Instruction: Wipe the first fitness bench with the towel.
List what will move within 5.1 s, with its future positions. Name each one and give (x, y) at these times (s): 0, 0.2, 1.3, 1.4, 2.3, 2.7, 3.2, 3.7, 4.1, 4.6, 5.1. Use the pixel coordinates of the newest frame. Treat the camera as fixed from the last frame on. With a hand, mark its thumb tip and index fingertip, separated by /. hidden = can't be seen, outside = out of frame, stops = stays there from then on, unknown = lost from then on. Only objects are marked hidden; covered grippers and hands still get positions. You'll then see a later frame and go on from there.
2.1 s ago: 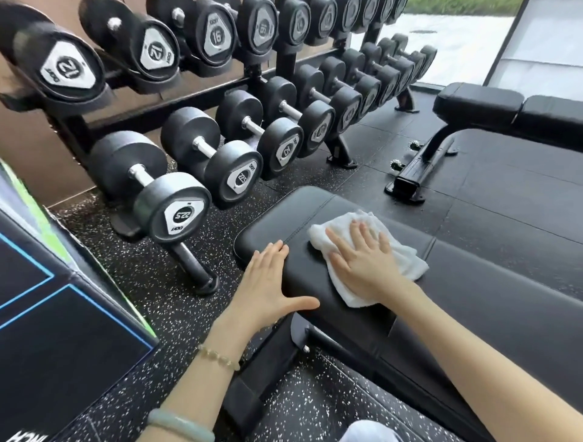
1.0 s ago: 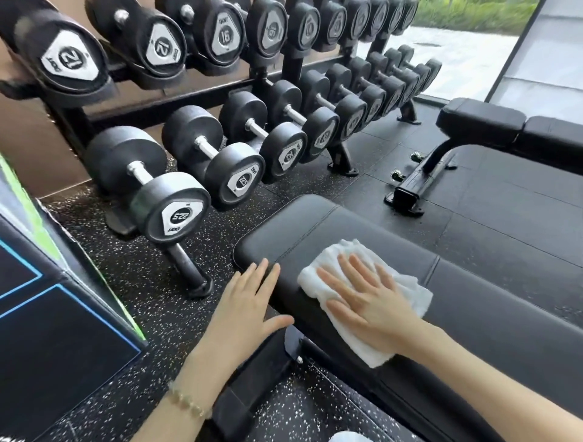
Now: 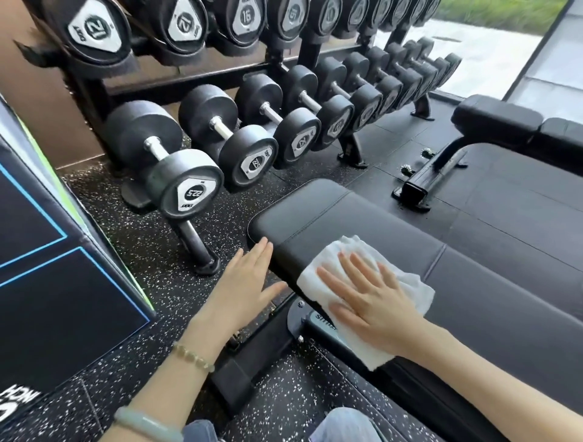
white towel: (363, 295) (323, 259) (345, 237) (331, 219) (370, 220) (323, 203) (353, 280) (332, 222) (391, 247) (398, 320) (412, 258)
left hand: (287, 278)/(270, 234) (266, 266)/(248, 223) (304, 284)/(275, 234) (303, 283)/(274, 234) (303, 282)/(270, 231) (284, 279)/(261, 228) (289, 293)/(253, 221) (295, 305)/(265, 237) (324, 310)/(285, 230) (337, 318)/(300, 240) (333, 314)/(295, 244)
right hand: (335, 305)/(318, 267) (289, 264)/(282, 233) (315, 236)/(313, 212) (302, 214)/(302, 197) (343, 210)/(344, 192) (296, 198)/(295, 183) (334, 287)/(316, 253) (301, 217)/(304, 200) (365, 240)/(360, 219) (370, 325)/(352, 282) (383, 248)/(382, 228)

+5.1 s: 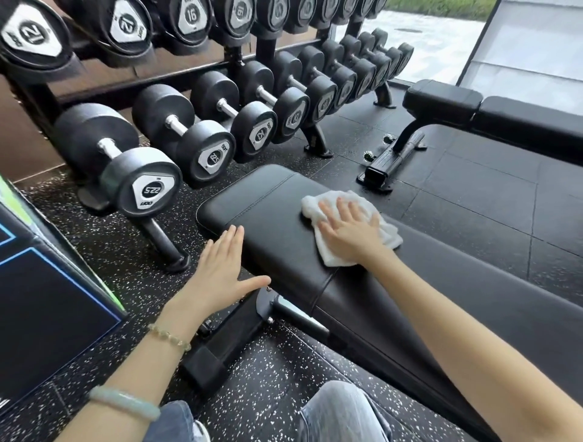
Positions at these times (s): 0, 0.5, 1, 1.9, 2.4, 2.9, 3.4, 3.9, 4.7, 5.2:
white towel: (349, 226) (322, 219) (284, 178) (346, 240) (287, 181) (274, 210) (267, 175) (243, 183) (218, 209) (219, 216)
left hand: (271, 278)/(239, 222) (259, 266)/(232, 216) (236, 257)/(227, 211) (253, 259)/(233, 215) (238, 194)/(223, 185) (224, 199)/(223, 200) (226, 218)/(217, 213) (243, 218)/(222, 222) (263, 239)/(241, 242) (276, 257)/(254, 253)
right hand: (321, 219)/(323, 203) (295, 216)/(290, 198) (263, 171)/(262, 159) (322, 239)/(314, 214) (264, 176)/(263, 161) (252, 210)/(259, 202) (243, 169)/(251, 177) (214, 179)/(229, 198) (184, 220)/(198, 231) (203, 238)/(202, 243)

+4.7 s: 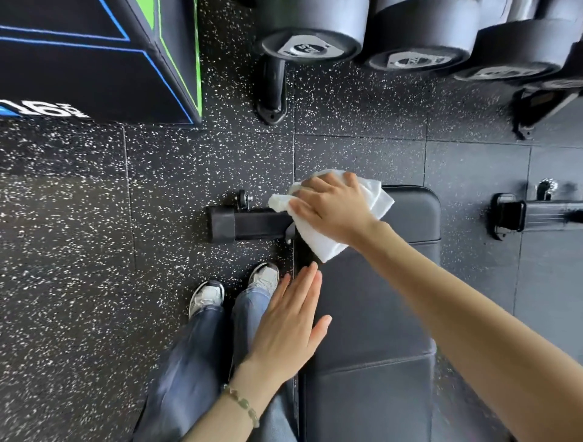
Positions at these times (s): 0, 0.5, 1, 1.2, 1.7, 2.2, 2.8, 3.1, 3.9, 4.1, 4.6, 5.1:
white towel: (332, 210) (324, 219) (373, 270) (357, 324) (323, 344) (336, 273) (320, 337) (320, 306) (313, 408) (322, 374) outside (318, 439)
left hand: (325, 314)/(313, 274) (318, 333)/(312, 290) (288, 262)/(307, 227) (283, 235)/(323, 215) (278, 223)/(320, 217) (275, 218)/(318, 216) (277, 227)/(315, 223) (279, 234)/(319, 221) (272, 304)/(313, 315) (275, 302)/(312, 314) (281, 354)/(319, 380) (280, 351)/(318, 380)
right hand: (292, 199)/(297, 196) (290, 234)/(288, 221) (354, 264)/(370, 240) (340, 313)/(367, 295) (290, 325)/(318, 308) (297, 246)/(337, 242) (295, 314)/(324, 306) (294, 273)/(334, 267) (301, 371)/(337, 379) (301, 341)/(345, 346) outside (306, 411)/(343, 426)

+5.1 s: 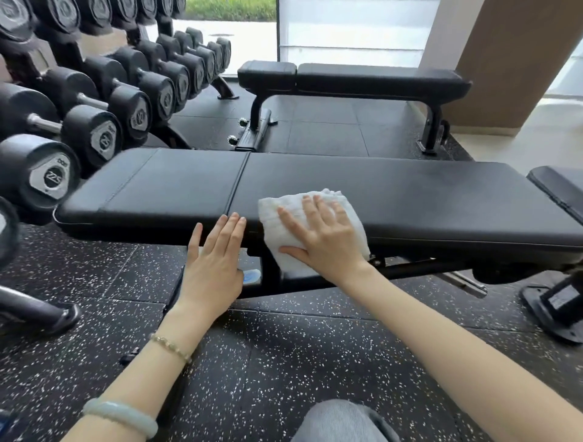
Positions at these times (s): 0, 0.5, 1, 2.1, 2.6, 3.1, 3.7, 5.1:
white towel: (312, 230) (396, 232) (442, 234) (472, 240) (537, 240) (554, 237) (553, 236) (544, 228)
left hand: (229, 274)/(238, 223) (241, 270)/(238, 223) (332, 264)/(343, 222) (398, 260)/(410, 227) (392, 258)/(419, 226) (414, 255)/(413, 230) (506, 249)/(491, 220) (477, 253)/(489, 221)
right hand: (280, 240)/(288, 203) (356, 237)/(367, 203) (411, 243)/(422, 207) (450, 230)/(473, 215) (525, 218)/(528, 214) (562, 219)/(540, 220) (555, 219)/(555, 210) (529, 205)/(537, 196)

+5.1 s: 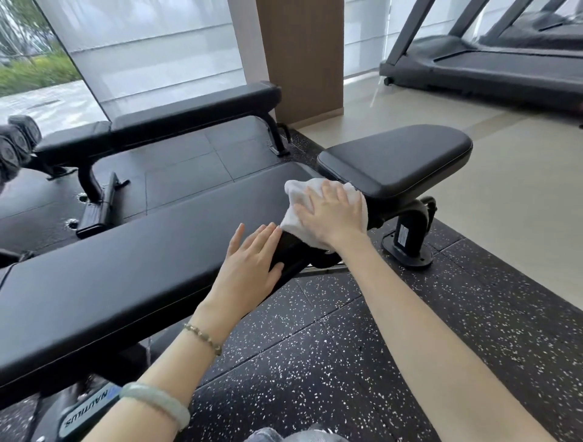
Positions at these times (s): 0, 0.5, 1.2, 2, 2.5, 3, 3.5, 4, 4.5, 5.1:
white towel: (323, 212) (295, 221) (332, 211) (397, 187) (408, 175) (433, 161) (451, 145) (447, 143) (432, 140) (419, 140)
left hand: (277, 264)/(276, 230) (237, 279)/(225, 229) (287, 258)/(283, 215) (373, 168)/(383, 147) (407, 148)/(421, 137) (407, 159)/(415, 149) (419, 146)/(420, 137) (424, 136)/(415, 127) (427, 143)/(407, 140) (427, 144)/(408, 142)
right hand: (299, 201)/(310, 186) (265, 211)/(272, 200) (324, 195)/(324, 193) (397, 165)/(400, 160) (399, 165)/(432, 157) (429, 154)/(457, 141) (452, 133)/(462, 128) (445, 133)/(445, 124) (431, 131)/(427, 129) (408, 128)/(403, 141)

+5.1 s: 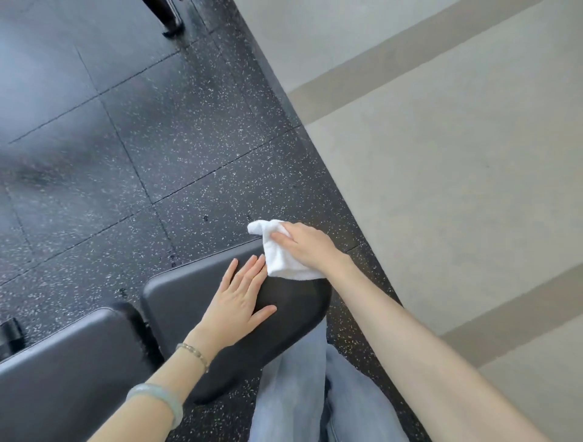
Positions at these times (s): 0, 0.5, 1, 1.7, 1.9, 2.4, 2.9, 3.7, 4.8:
white towel: (287, 251) (249, 258) (258, 250) (243, 249) (195, 268) (178, 276) (93, 328) (83, 329) (8, 371)
left hand: (273, 303)/(266, 265) (213, 295)/(201, 273) (197, 300)/(174, 287) (183, 295)/(173, 285) (142, 320)/(130, 307) (70, 359)/(63, 339) (54, 380)/(43, 364) (26, 388)/(29, 370) outside
right hand: (274, 233)/(275, 228) (220, 252)/(227, 244) (229, 248)/(238, 242) (216, 250)/(224, 243) (163, 271)/(178, 261) (156, 277)/(167, 270) (54, 328)/(75, 319) (54, 330)/(66, 319) outside/(11, 358)

